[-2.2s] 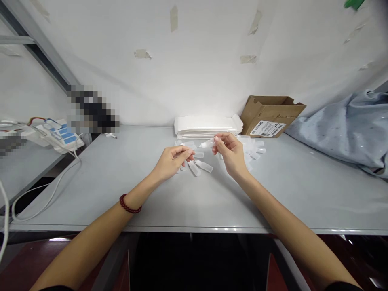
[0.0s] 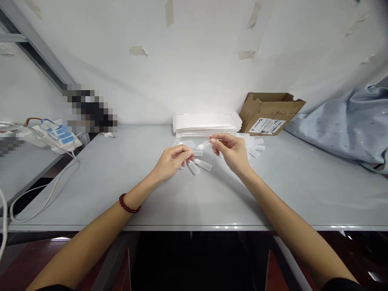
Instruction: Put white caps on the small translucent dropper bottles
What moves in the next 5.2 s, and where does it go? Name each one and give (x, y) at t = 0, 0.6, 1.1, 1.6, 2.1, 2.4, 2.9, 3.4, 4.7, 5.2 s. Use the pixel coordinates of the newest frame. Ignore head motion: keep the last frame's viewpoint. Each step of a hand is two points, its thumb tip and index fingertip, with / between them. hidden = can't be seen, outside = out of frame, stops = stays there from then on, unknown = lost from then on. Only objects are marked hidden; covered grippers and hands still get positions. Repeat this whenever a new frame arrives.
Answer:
left hand: (192, 151)/(193, 160) (191, 152)/(193, 159) (191, 152)/(193, 160) (191, 152)/(193, 159) (191, 151)/(194, 158) (191, 148)/(195, 157) (192, 153)/(195, 158) (193, 153)/(194, 160) (190, 149)/(189, 156) (184, 142)/(189, 151)
right hand: (211, 139)/(210, 140) (210, 140)/(209, 141) (209, 142)/(207, 143) (208, 142)/(206, 143) (209, 141)/(207, 142) (210, 141)/(208, 142) (207, 143)/(205, 145) (205, 144)/(205, 146) (204, 146)/(206, 147) (203, 148)/(209, 148)

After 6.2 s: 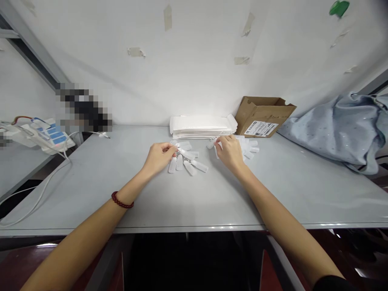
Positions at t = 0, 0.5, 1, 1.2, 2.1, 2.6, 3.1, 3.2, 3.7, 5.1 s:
small translucent dropper bottle: hidden hidden (209, 137) (201, 143) (198, 149) (198, 149) (197, 150) (197, 150) stops
left hand: (178, 147)/(177, 154) (176, 143)/(176, 151) (183, 147)/(184, 146) (186, 148)/(186, 146) (186, 147)/(187, 152) (187, 147)/(188, 151) (187, 147)/(187, 153) (187, 147)/(187, 152) (186, 148)/(186, 154) (187, 151)/(185, 155)
right hand: (217, 143)/(216, 143) (221, 142)/(221, 138) (213, 139)/(213, 136) (206, 143)/(206, 141) (201, 147)/(201, 149) (202, 147)/(202, 149) (202, 147)/(202, 150) (202, 147)/(202, 149) (202, 148)/(201, 150) (200, 151)/(199, 152)

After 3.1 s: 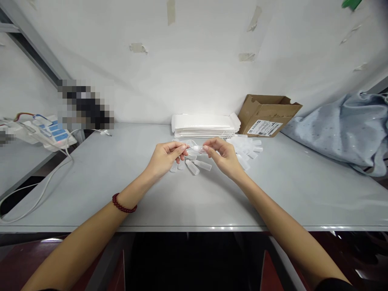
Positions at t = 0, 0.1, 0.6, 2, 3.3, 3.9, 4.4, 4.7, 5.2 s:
small translucent dropper bottle: (199, 149) (199, 149) (199, 149) (197, 151) (196, 152) (194, 153) (194, 157) stops
left hand: (189, 146)/(188, 152) (189, 146)/(189, 151) (188, 147)/(188, 153) (189, 150)/(187, 154) (188, 150)/(187, 157) (188, 149)/(188, 155) (182, 146)/(182, 142) (183, 146)/(184, 147) (185, 145)/(185, 149)
right hand: (204, 146)/(204, 149) (204, 146)/(204, 149) (204, 147)/(204, 149) (202, 150)/(201, 151) (200, 151)/(198, 152) (198, 150)/(198, 152) (221, 144)/(217, 139) (215, 152)/(208, 150) (217, 144)/(211, 146)

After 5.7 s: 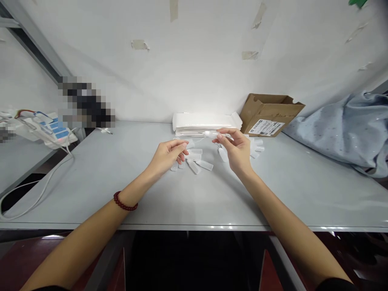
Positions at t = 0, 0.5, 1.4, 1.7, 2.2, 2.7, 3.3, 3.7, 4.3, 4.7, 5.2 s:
small translucent dropper bottle: (212, 134) (207, 140) (205, 144) (205, 144) (205, 145) (206, 144) (205, 145) (204, 145) (201, 145) (200, 147) (205, 145)
left hand: (187, 144)/(190, 144) (191, 146)/(190, 150) (193, 149)/(192, 151) (193, 149)/(192, 152) (193, 150)/(192, 153) (194, 151)/(192, 154) (193, 151)/(193, 154) (193, 150)/(192, 153) (190, 146)/(189, 151) (189, 148)/(189, 152) (189, 144)/(193, 149)
right hand: (218, 135)/(221, 134) (214, 138)/(215, 137) (212, 139)/(215, 139) (213, 139)/(214, 139) (212, 139)/(214, 139) (213, 139)/(215, 139) (213, 138)/(215, 139) (211, 140)/(214, 140) (208, 143)/(213, 144) (206, 145)/(211, 146) (212, 139)/(216, 141)

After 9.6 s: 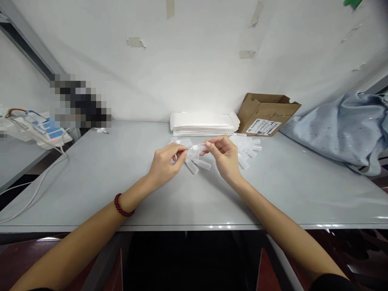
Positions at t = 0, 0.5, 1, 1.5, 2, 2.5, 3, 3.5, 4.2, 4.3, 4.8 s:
small translucent dropper bottle: hidden hidden (221, 154) (219, 151) (209, 146) (206, 150) stops
left hand: (186, 152)/(188, 155) (185, 154)/(189, 157) (180, 150)/(183, 151) (180, 149)/(181, 143) (182, 149)/(184, 143) (184, 150)/(187, 148) (187, 147)/(188, 149) (188, 149)/(189, 149) (188, 149)/(189, 150) (188, 149)/(190, 151) (190, 151)/(191, 155)
right hand: (206, 141)/(210, 145) (203, 143)/(208, 146) (218, 138)/(220, 136) (218, 153)/(220, 151) (209, 149)/(210, 145) (202, 154)/(203, 150) (203, 150)/(200, 149) stops

